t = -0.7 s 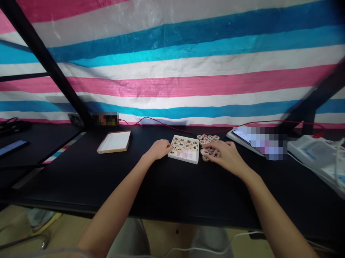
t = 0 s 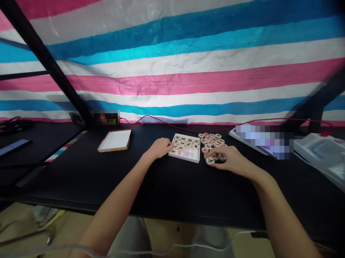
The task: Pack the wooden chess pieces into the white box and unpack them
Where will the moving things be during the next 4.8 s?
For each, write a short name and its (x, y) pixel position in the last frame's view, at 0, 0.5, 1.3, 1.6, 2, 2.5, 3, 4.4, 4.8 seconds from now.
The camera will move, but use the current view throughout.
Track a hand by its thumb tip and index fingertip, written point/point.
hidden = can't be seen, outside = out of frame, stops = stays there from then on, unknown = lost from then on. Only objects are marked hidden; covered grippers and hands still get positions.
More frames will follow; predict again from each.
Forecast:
round wooden chess piece: hidden hidden hidden hidden hidden (183, 151) (206, 149) (216, 162) (218, 165)
right hand: (212, 163)/(208, 158) (211, 163)/(208, 160) (186, 155)/(179, 155) (183, 153)/(178, 149) (183, 153)/(180, 150) (185, 153)/(181, 152) (205, 151)/(204, 144) (216, 165)/(214, 160) (217, 167)/(216, 163)

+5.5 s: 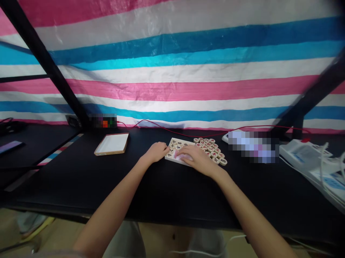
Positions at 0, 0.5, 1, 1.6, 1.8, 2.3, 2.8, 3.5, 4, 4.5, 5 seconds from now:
round wooden chess piece: hidden hidden (182, 153) (213, 158) (222, 173) (219, 167) stops
right hand: (182, 157)/(176, 157) (175, 158)/(171, 156) (184, 157)/(181, 153) (212, 162)/(212, 156) (224, 177)/(222, 170) (223, 170)/(222, 169) (130, 168)/(131, 164) (110, 186)/(120, 185) (112, 184)/(123, 183) (111, 184)/(122, 185) (113, 181)/(122, 182)

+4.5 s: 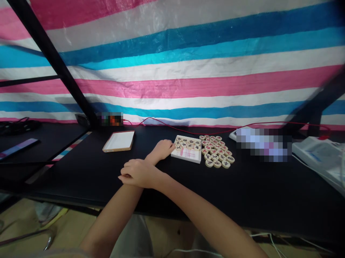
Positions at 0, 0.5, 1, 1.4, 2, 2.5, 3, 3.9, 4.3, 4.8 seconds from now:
round wooden chess piece: hidden hidden hidden hidden hidden hidden (178, 144) (236, 166) stops
right hand: (119, 178)/(130, 180) (121, 176)/(130, 178) (166, 145)/(166, 148) (177, 152)/(174, 152) (181, 151)/(177, 147) (182, 151)/(179, 148) (180, 146)/(176, 142) (239, 170)/(236, 164) (225, 148)/(220, 146) (190, 149)/(187, 147)

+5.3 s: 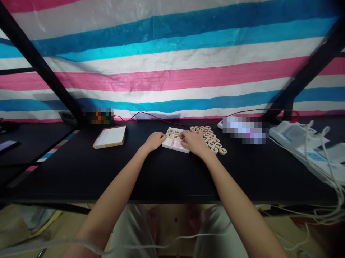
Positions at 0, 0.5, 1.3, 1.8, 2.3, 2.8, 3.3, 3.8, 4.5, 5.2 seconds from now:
round wooden chess piece: hidden (182, 139) (199, 155) stops
right hand: (182, 140)/(181, 137) (183, 141)/(182, 138) (202, 157)/(200, 155) (202, 157)/(204, 158) (202, 156)/(203, 157) (187, 138)/(185, 136) (181, 138)/(180, 137) (182, 138)/(181, 135) (182, 138)/(180, 136) (182, 134)/(182, 131)

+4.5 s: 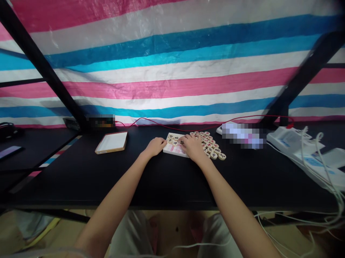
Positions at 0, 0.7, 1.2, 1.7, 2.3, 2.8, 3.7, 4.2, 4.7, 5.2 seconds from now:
round wooden chess piece: hidden hidden (195, 146) (207, 160) (210, 161) (209, 162) hidden hidden hidden (209, 162)
round wooden chess piece: hidden hidden hidden hidden hidden hidden hidden (187, 144) (195, 147) (215, 164)
right hand: (182, 144)/(180, 141) (182, 140)/(182, 136) (198, 150)/(197, 147) (208, 162)/(207, 159) (212, 163)/(210, 159) (211, 164)/(209, 161) (182, 143)/(181, 141) (186, 145)/(187, 143) (197, 148)/(195, 144) (214, 165)/(210, 160)

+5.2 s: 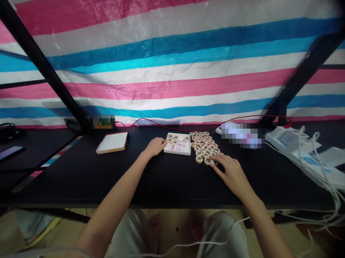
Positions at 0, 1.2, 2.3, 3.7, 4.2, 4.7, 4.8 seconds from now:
round wooden chess piece: hidden hidden (176, 140) (223, 160) (225, 161) stops
right hand: (213, 164)/(209, 159) (216, 163)/(212, 159) (177, 144)/(173, 141) (222, 162)/(222, 159) (225, 164)/(224, 160) stops

